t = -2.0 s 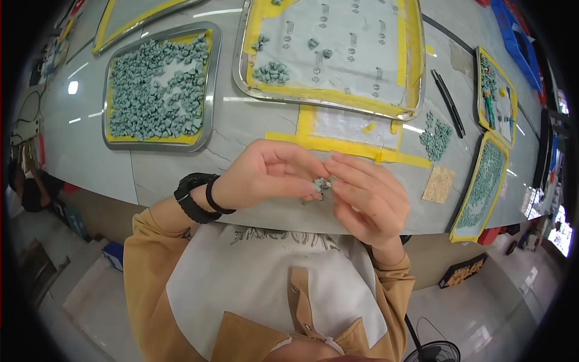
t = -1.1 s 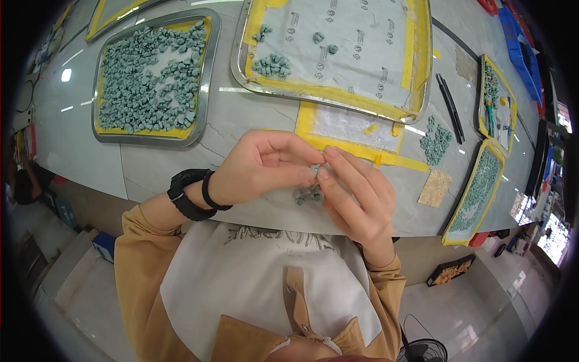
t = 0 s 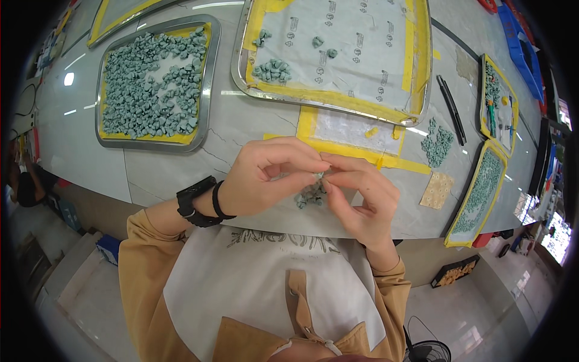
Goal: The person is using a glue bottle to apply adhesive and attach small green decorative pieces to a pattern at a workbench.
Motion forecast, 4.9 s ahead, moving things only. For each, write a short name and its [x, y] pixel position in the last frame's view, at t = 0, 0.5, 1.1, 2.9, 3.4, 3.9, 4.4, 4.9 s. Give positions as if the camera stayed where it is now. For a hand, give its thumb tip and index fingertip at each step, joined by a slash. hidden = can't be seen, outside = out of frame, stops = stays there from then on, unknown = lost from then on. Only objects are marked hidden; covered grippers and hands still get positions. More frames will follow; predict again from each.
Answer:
white glue bottle with yellow nozzle: hidden hidden [365, 198] [373, 230] [375, 229] [366, 192] [374, 196] [374, 196]
small green decorative cluster: hidden hidden hidden [324, 168] [325, 169] [314, 158] [303, 154] [305, 187]
left hand: [305, 181]/[322, 171] [304, 176]/[320, 165] [328, 182]/[351, 173] [309, 178]/[324, 157] [311, 178]/[326, 159] [304, 164]/[318, 146] [297, 157]/[305, 141] [300, 194]/[311, 173]
right hand: [330, 184]/[331, 177] [325, 180]/[328, 176] [359, 219]/[385, 167] [358, 241]/[341, 189] [363, 236]/[346, 189] [384, 184]/[375, 164] [436, 124]/[439, 122] [399, 235]/[411, 236]

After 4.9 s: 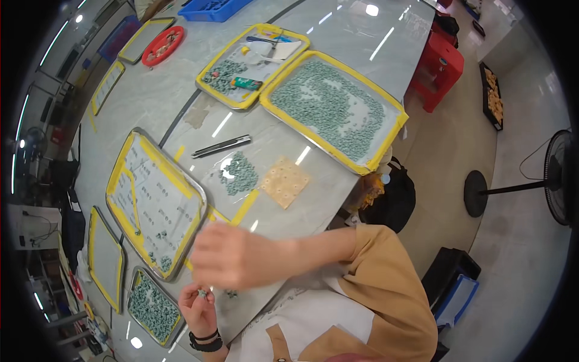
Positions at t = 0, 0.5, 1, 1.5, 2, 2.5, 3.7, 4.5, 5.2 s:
small green decorative cluster: [203, 293] [224, 298] [247, 301] [274, 304] [260, 309] [256, 278] hidden [216, 297] [213, 294]
left hand: [203, 298]/[199, 285] [289, 301]/[292, 298] [306, 293]/[301, 282] [296, 294]/[293, 280] [257, 310]/[261, 300] [249, 294]/[246, 276] [219, 286]/[215, 275] [211, 302]/[205, 296] [206, 298]/[196, 291]
right hand: [214, 279]/[213, 274] [305, 285]/[310, 279] [322, 277]/[326, 271] [323, 280]/[323, 275] [273, 302]/[268, 300] [249, 277]/[231, 282] [222, 277]/[210, 284] [215, 298]/[210, 294] [207, 292]/[199, 288]

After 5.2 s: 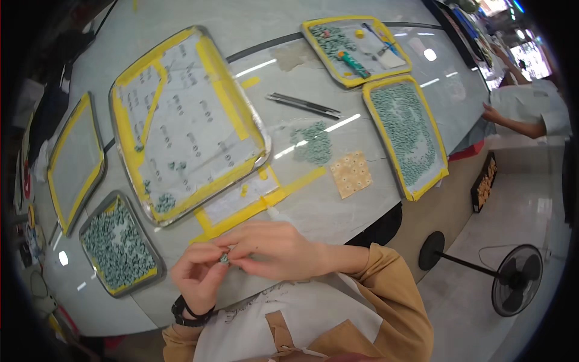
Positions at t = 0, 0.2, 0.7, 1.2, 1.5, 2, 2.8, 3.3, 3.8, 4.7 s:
white glue bottle with yellow nozzle: [286, 232] [286, 232] [286, 232] [286, 232] [286, 232] [286, 232] [286, 232] [288, 230] [307, 230] [262, 266]
small green decorative cluster: [224, 259] [236, 243] [242, 242] [242, 237] [241, 233] [243, 234] [192, 193] [168, 171] stops
left hand: [225, 266]/[218, 255] [228, 253]/[223, 241] [230, 251]/[226, 241] [232, 251]/[228, 243] [230, 246]/[225, 238] [230, 250]/[226, 243] [208, 225]/[202, 217] [243, 252]/[239, 242] [240, 262]/[233, 253] [220, 245]/[222, 226]
right hand: [241, 262]/[237, 256] [243, 248]/[236, 241] [245, 243]/[239, 238] [244, 243]/[235, 237] [244, 240]/[235, 235] [245, 243]/[236, 237] [245, 235]/[234, 226] [297, 248]/[275, 211] [287, 242]/[292, 206] [285, 298]/[245, 241]

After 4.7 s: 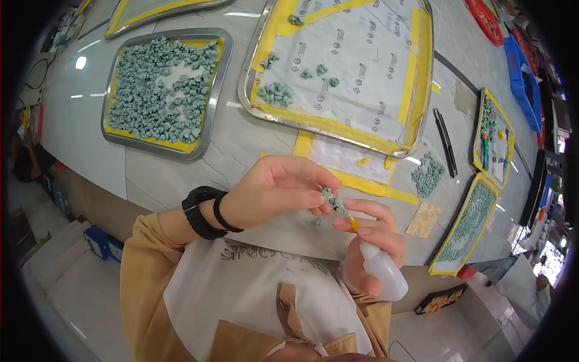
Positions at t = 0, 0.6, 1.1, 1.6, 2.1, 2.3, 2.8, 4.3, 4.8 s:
white glue bottle with yellow nozzle: [383, 271] [382, 266] [381, 266] [360, 235] [351, 215] stops
small green decorative cluster: [327, 194] [331, 201] [331, 203] [320, 197] [325, 206] [328, 217] [325, 240] [325, 212] [326, 198]
left hand: [312, 200]/[331, 185] [315, 208]/[331, 190] [312, 208]/[331, 192] [307, 201]/[322, 187] [314, 210]/[331, 197] [318, 215]/[338, 200] [314, 241]/[336, 230] [313, 222]/[334, 204] [313, 206]/[330, 186]
right hand: [371, 307]/[364, 228] [374, 285]/[350, 219] [365, 267]/[347, 216] [365, 216]/[376, 200] [432, 150]/[434, 144] [425, 176]/[428, 174] [346, 235]/[345, 227] [341, 209]/[348, 204] [333, 205]/[339, 201]

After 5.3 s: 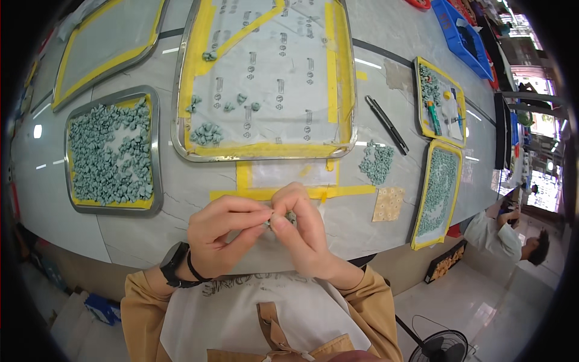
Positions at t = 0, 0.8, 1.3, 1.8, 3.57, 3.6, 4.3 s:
white glue bottle with yellow nozzle: [320, 213] [320, 213] [320, 213] [320, 213] [349, 257] [346, 258] [328, 268]
small green decorative cluster: [270, 222] [273, 206] [108, 98] hidden [235, 98] stops
left hand: [258, 230]/[268, 218] [260, 215]/[269, 199] [90, 110]/[68, 83] unknown
right hand: [273, 222]/[278, 218] [282, 211]/[281, 205] [307, 217]/[308, 208] [310, 214]/[313, 199] [312, 257]/[340, 226] [307, 253]/[336, 226] [294, 280]/[307, 238]

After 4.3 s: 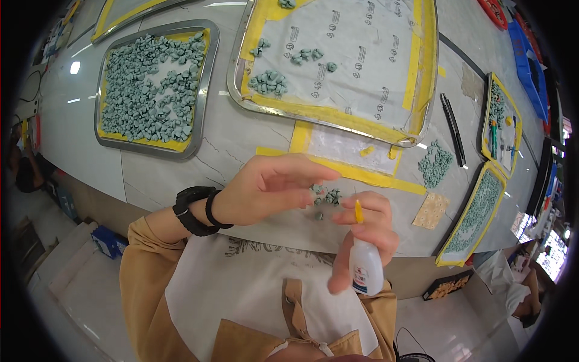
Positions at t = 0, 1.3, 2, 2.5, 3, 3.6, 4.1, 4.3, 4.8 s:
white glue bottle with yellow nozzle: [365, 265] [362, 261] [354, 217] stops
small green decorative cluster: [316, 189] [315, 192] [302, 194] [316, 201] [311, 206] [317, 204] [315, 201] [318, 204] [321, 199]
left hand: [308, 199]/[328, 177] [303, 204]/[325, 184] [293, 202]/[310, 184] [305, 215]/[326, 192] [302, 217]/[325, 193] [306, 218]/[321, 195] [301, 210]/[318, 197] [304, 212]/[322, 198] [305, 202]/[322, 192]
right hand: [327, 270]/[355, 228] [338, 261]/[333, 219] [435, 158]/[441, 151] [423, 172]/[429, 166] [424, 161]/[429, 155] [335, 211]/[331, 206] [334, 214]/[328, 207] [330, 212]/[332, 206] [330, 207]/[332, 202]

